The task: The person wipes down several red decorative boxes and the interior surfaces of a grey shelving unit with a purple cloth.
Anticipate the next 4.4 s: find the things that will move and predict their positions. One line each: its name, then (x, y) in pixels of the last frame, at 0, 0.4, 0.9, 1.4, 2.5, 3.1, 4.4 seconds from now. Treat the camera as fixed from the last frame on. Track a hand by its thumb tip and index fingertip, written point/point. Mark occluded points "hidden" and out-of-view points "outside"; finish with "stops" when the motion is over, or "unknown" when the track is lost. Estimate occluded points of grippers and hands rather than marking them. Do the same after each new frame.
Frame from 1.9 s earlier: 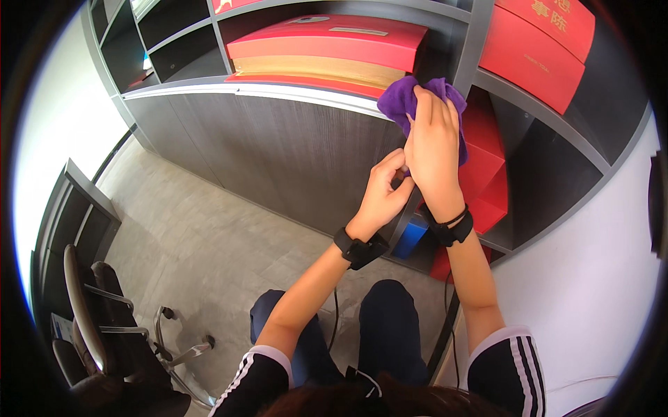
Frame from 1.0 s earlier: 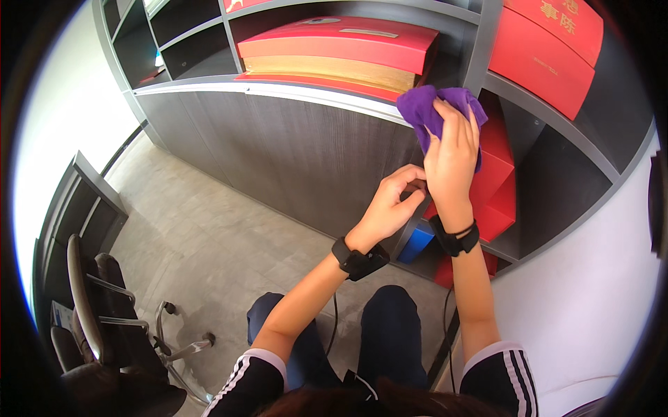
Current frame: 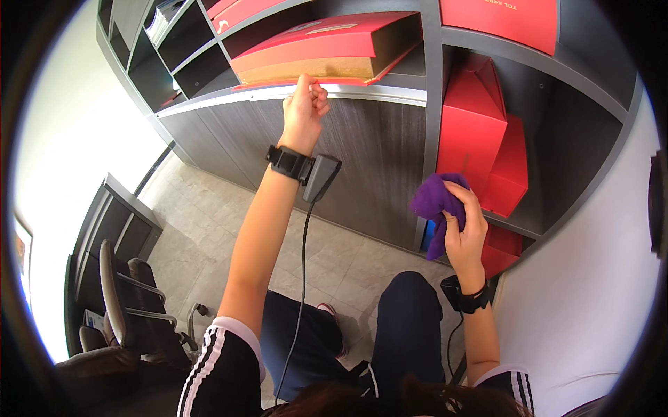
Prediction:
purple cloth: (436, 203) (429, 203) (441, 205) (442, 182) (315, 95) (304, 153) (288, 108)
large flat red box with gold sides: (326, 50) (319, 54) (322, 55) (323, 55) (316, 91) (313, 93) (325, 108)
left hand: (311, 75)/(314, 89) (299, 75)/(309, 89) (327, 96)/(285, 73) (333, 82)/(309, 42) (317, 149)/(305, 137) (291, 157)/(313, 142) (320, 169)/(325, 156)
right hand: (449, 211)/(449, 186) (445, 209)/(444, 185) (452, 211)/(454, 187) (454, 184)/(459, 159) (322, 80)/(300, 62) (331, 154)/(286, 139) (291, 107)/(255, 107)

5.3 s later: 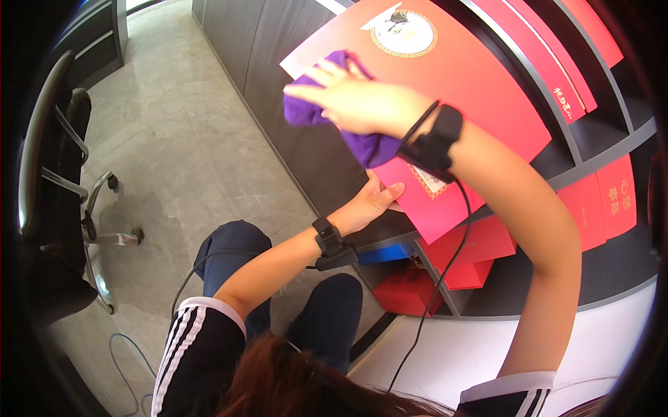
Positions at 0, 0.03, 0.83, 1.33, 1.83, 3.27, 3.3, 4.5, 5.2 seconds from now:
purple cloth: (329, 104) (330, 109) (330, 91) (493, 114) (471, 152) (498, 150) (490, 155) (430, 100) (447, 115)
large flat red box with gold sides: (423, 104) (421, 104) (419, 105) (407, 110) (385, 112) (303, 33) (297, 31) (220, 17) (224, 19)
left hand: (400, 179)/(405, 169) (400, 180)/(405, 171) (392, 180)/(399, 169) (381, 173)/(393, 167) (326, 134)/(358, 138) (182, 100)/(212, 82) (178, 99)/(208, 81) (143, 97)/(167, 72) unknown
right hand: (338, 96)/(307, 74) (327, 108)/(291, 91) (321, 97)/(292, 83) (502, 104)/(492, 69) (481, 163)/(485, 121) (507, 145)/(515, 122) (501, 145)/(508, 124) (451, 84)/(454, 79) (453, 86)/(460, 87)

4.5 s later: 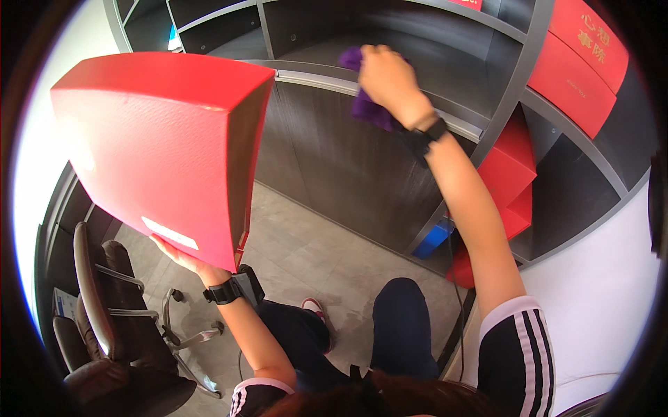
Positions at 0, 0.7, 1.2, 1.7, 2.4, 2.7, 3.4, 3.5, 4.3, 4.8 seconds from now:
purple cloth: (365, 92) (392, 92) (321, 68) (351, 85) (414, 256) (440, 242) (467, 166) (480, 170) (440, 93) (418, 73)
large flat red box with gold sides: (167, 151) (171, 150) (175, 149) (204, 138) (340, 140) (356, 128) (358, 67) (362, 63) (386, 34) (382, 33)
right hand: (370, 64)/(372, 57) (375, 64)/(384, 58) (303, 57)/(310, 50) (354, 79)/(353, 66) (417, 247)/(420, 225) (450, 224)/(458, 194) (479, 149)/(486, 126) (486, 154)/(497, 127) (429, 58)/(441, 44) (417, 50)/(418, 36)

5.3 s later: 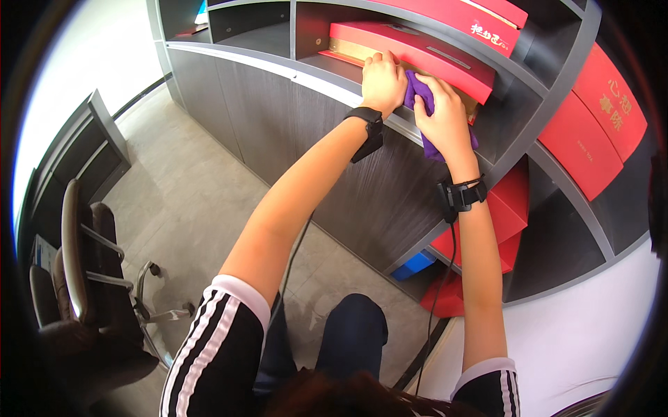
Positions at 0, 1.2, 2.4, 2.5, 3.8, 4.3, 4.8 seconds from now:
purple cloth: (423, 102) (352, 69) (466, 134) (461, 150) (382, 116) (436, 162) (448, 184)
dark grey cabinet door with silver edge: (355, 182) (355, 182) (355, 182) (355, 182) (355, 182) (353, 188) (314, 193)
left hand: (397, 67)/(393, 63) (328, 63)/(322, 40) (449, 165)/(471, 141) (420, 172)/(450, 157) (336, 132)/(353, 108) (385, 148)/(396, 127) (378, 180)/(385, 157)
right hand: (420, 97)/(421, 77) (314, 61)/(318, 58) (465, 157)/(470, 134) (457, 167)/(457, 141) (364, 135)/(362, 109) (443, 180)/(437, 152) (467, 193)/(464, 171)

